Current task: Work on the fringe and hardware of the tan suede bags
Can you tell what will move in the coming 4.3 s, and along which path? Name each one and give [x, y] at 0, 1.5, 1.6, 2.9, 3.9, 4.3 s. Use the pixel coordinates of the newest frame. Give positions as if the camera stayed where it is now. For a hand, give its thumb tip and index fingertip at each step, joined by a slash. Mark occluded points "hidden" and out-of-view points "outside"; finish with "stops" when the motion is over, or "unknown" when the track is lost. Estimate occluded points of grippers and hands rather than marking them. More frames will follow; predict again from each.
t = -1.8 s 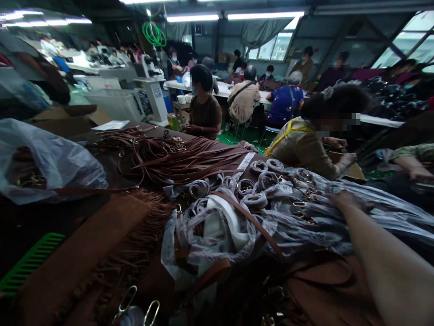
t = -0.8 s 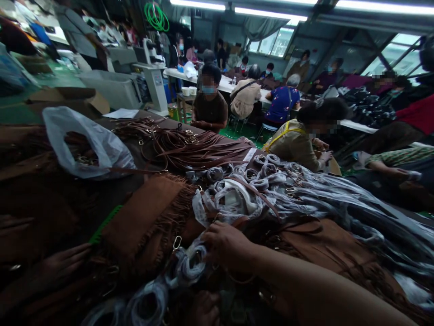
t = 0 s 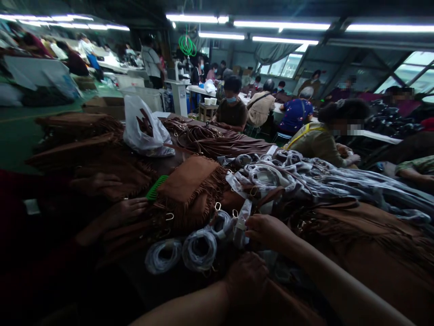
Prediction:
tan suede fringed bag: [281, 303] outside outside outside [264, 325] [269, 325]
coiled strap in plastic wrap: [241, 224] [224, 211] stops
left hand: [269, 282]/[269, 275] outside outside outside outside outside
right hand: [248, 233]/[249, 229] outside/[275, 314] outside outside outside outside

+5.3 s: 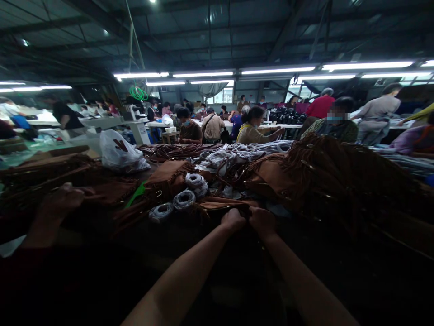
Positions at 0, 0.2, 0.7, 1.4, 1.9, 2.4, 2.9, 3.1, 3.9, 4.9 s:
left hand: [245, 223]/[240, 220] [242, 220]/[241, 218] [246, 227]/[248, 225] [242, 221]/[244, 222] [242, 221]/[244, 222] [240, 221]/[244, 221] [239, 220]/[242, 219] [240, 220]/[242, 220] [235, 210]/[234, 211] [205, 179]/[197, 177]
right hand: [251, 213]/[250, 214] [252, 214]/[250, 214] [248, 222]/[244, 219] [308, 235]/[305, 238] [340, 210]/[339, 209] [243, 226]/[245, 231] [243, 221]/[244, 227] [243, 222]/[243, 223] [235, 212]/[235, 213] [237, 213]/[237, 212]

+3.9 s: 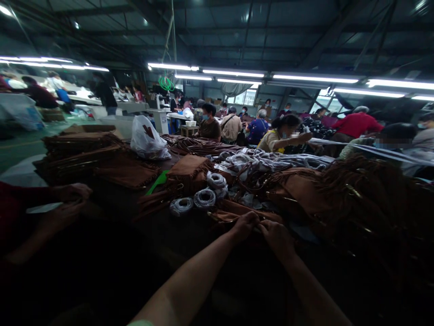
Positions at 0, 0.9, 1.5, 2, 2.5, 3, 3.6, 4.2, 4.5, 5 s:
tan suede fringed bag: [245, 216] [247, 217] [249, 217] [262, 222] [259, 221] [258, 225] [249, 223] stops
coiled strap in plastic wrap: [216, 180] [216, 179] [243, 194] [237, 204] [235, 202] [235, 204] stops
left hand: [261, 222]/[259, 223] [230, 182]/[221, 178] [239, 206]/[248, 199] [272, 219]/[275, 218] [269, 215]/[269, 212] [266, 219]/[266, 219] [270, 217]/[268, 218] [272, 220]/[268, 219] [271, 219]/[269, 218] [269, 222]/[265, 215]
right hand: [260, 224]/[259, 225] [262, 225]/[259, 224] [264, 223]/[260, 224] [264, 226]/[259, 226] [271, 218]/[265, 221] [269, 218]/[265, 221] [275, 217]/[267, 224] [281, 211]/[279, 210] [287, 206]/[282, 205] [268, 219]/[265, 218]

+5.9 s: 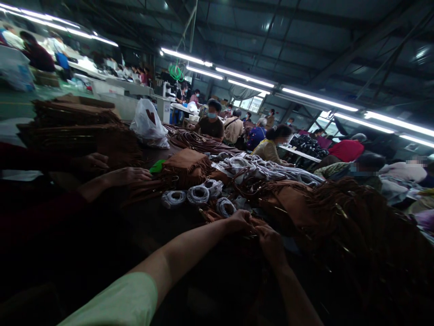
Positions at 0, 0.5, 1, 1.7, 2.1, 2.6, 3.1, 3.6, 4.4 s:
tan suede fringed bag: [236, 224] [230, 224] [229, 227] [255, 229] [253, 231] [252, 225] [241, 223] [242, 227] [245, 228]
coiled strap in plastic wrap: [226, 207] [231, 209] [248, 219] [231, 259] [230, 252] [238, 241] hidden hidden hidden
left hand: [258, 231]/[252, 222] [225, 208]/[226, 204] [245, 214]/[237, 215] [239, 211]/[242, 212] [233, 220]/[238, 216] [236, 211]/[236, 207] [221, 218]/[218, 217] [205, 224]/[209, 220] [212, 225]/[218, 220]
right hand: [257, 229]/[252, 229] [248, 226]/[245, 219] [254, 232]/[246, 218] [248, 267]/[235, 260] [247, 258]/[234, 253] [255, 249]/[244, 243] [236, 232]/[236, 230] [210, 227]/[212, 230] [246, 251]/[252, 228]

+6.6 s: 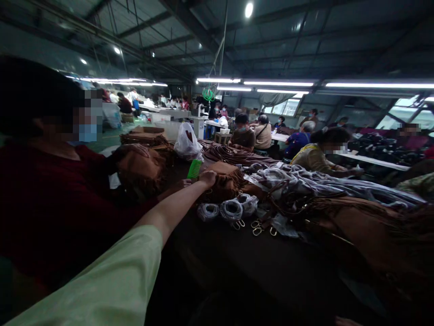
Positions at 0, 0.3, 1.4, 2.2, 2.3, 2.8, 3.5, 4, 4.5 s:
tan suede fringed bag: [222, 175] [226, 179] [294, 258] [297, 257] [294, 253] [284, 247] [290, 250] stops
left hand: [216, 176]/[216, 177] [240, 156]/[238, 156] [276, 265]/[268, 265] [288, 258]/[288, 256] [290, 258]/[290, 255] [312, 304]/[317, 303] [325, 301]/[332, 295] [322, 296]/[326, 296] [326, 304]/[326, 303]

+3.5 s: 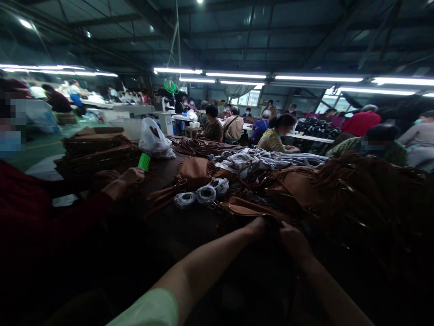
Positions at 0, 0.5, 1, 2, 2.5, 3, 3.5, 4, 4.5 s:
left hand: [275, 237]/[280, 231] [273, 234]/[276, 234] [275, 237]/[275, 237] [272, 234]/[273, 235] [273, 236]/[274, 235] [272, 234]/[274, 234] [272, 235]/[272, 233] [268, 223]/[268, 223] [256, 207]/[256, 205]
right hand: [282, 233]/[279, 235] [279, 230]/[273, 225] [276, 232]/[270, 231] [316, 248]/[314, 250] [332, 251]/[327, 252] [278, 239]/[276, 246] [277, 239]/[275, 237] [274, 224]/[271, 225] [268, 221]/[268, 221]

